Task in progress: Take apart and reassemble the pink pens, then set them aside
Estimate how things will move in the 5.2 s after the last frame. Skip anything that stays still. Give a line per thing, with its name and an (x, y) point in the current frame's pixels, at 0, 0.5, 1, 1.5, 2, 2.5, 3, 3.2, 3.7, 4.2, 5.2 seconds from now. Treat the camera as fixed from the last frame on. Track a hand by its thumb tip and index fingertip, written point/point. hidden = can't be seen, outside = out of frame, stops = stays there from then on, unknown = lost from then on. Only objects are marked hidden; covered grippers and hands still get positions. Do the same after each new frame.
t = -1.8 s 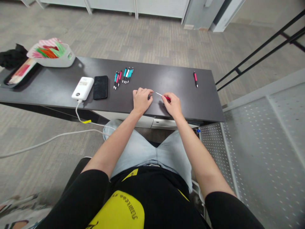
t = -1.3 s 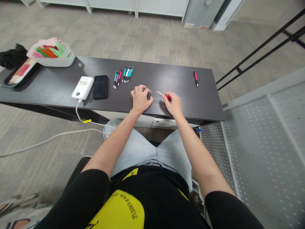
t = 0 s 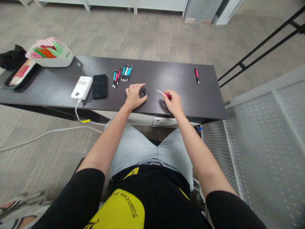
pink pen barrel: (168, 96) (167, 96) (167, 95) (168, 94) (167, 93) (166, 91) (164, 92) (161, 92) (154, 87) (162, 81) (160, 93)
white ink refill: (160, 92) (158, 93) (155, 94) (149, 93) stops
left hand: (144, 97)/(146, 85) (145, 97)/(147, 85) (145, 95)/(147, 97) (148, 101)/(150, 101) (148, 101)/(151, 102) (145, 93)/(145, 96) (135, 87)/(135, 90) stops
right hand: (161, 93)/(162, 97) (160, 94)/(160, 98) (160, 93)/(160, 96) (161, 93)/(162, 95) (164, 95)/(160, 93) (164, 92)/(160, 88) (160, 93)/(161, 93) (159, 94)/(159, 93) (152, 94)/(151, 92) (158, 85)/(158, 83) (160, 97)/(159, 93)

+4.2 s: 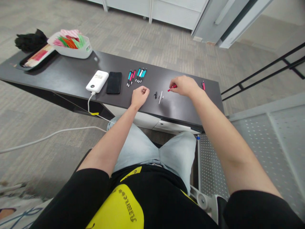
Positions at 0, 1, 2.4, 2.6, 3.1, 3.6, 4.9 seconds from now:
pink pen barrel: (173, 88) (168, 98) (166, 97) (165, 97) (165, 97) (167, 99) (170, 97)
left hand: (147, 90)/(148, 93) (148, 91)/(148, 93) (154, 99)/(154, 95) (154, 99)/(153, 95) (151, 93)/(151, 95) (154, 96)/(154, 91) (157, 91)/(157, 91)
right hand: (169, 91)/(169, 89) (168, 102)/(168, 98) (163, 100)/(166, 100) (163, 101)/(166, 100) (165, 101)/(165, 97) (168, 102)/(164, 100) (168, 98)/(165, 98)

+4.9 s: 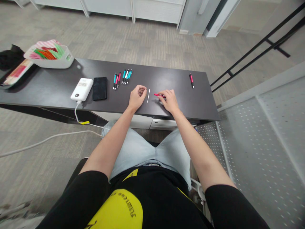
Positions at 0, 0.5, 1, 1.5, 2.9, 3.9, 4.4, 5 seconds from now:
pink pen barrel: (159, 95) (158, 96) (157, 97) (158, 96) (168, 88) (162, 93) (161, 94) (160, 95)
white ink refill: (148, 96) (148, 96) (148, 96) (148, 96) (154, 99) (153, 92) (154, 93) (156, 93)
left hand: (146, 90)/(146, 90) (151, 97)/(152, 97) (151, 97)/(152, 97) (153, 100)/(153, 94) (146, 100)/(145, 102) (146, 89)/(144, 91) (147, 92)/(148, 93) (152, 92)/(153, 93)
right hand: (157, 95)/(155, 96) (155, 97)/(154, 97) (155, 98)/(155, 99) (155, 96)/(154, 98) (165, 87)/(165, 88) (158, 93)/(157, 94) (156, 95)/(155, 95) (155, 95)/(154, 95)

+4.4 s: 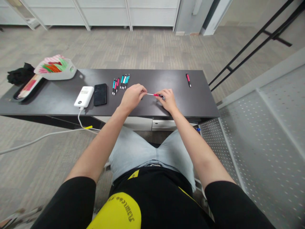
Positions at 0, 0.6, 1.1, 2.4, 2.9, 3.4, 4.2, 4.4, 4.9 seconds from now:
white ink refill: (150, 94) (153, 94) (153, 95) (158, 85) (158, 86) (153, 90) stops
left hand: (145, 94)/(145, 96) (149, 93)/(150, 94) (150, 94)/(150, 94) (141, 99)/(142, 99) (141, 97)/(141, 97) (149, 83)/(146, 84) (150, 85)/(147, 85) (151, 89)/(149, 87) (137, 94)/(137, 89)
right hand: (154, 96)/(154, 96) (153, 96)/(153, 97) (153, 96)/(153, 97) (157, 90)/(159, 92) (158, 92)/(159, 92) (155, 95)/(156, 96) stops

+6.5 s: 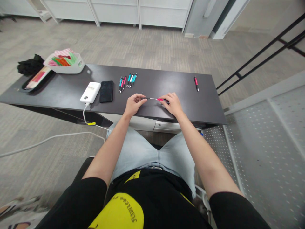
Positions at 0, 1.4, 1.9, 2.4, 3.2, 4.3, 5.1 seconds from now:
black pen grip section: (147, 99) (155, 99) stops
left hand: (149, 99)/(143, 98) (153, 100)/(151, 100) (153, 101)/(151, 100) (153, 101)/(151, 100) (153, 101)/(151, 101) (155, 99)/(152, 101) (156, 99)/(151, 105)

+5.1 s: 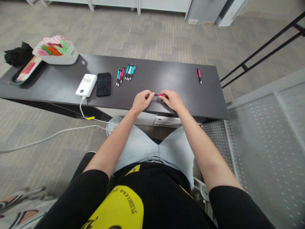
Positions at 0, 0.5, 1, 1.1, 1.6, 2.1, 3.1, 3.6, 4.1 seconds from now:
small metal pen tip: (142, 87) (143, 86) (151, 88) (151, 89) (153, 91) (153, 92) (153, 93) hidden hidden
left hand: (156, 93)/(151, 99) (143, 88)/(141, 88) (152, 87)/(150, 90) (151, 86)/(149, 89) (152, 92)/(152, 92) (152, 93)/(152, 92) (153, 91)/(150, 97) (155, 90)/(152, 95) (154, 92)/(150, 98)

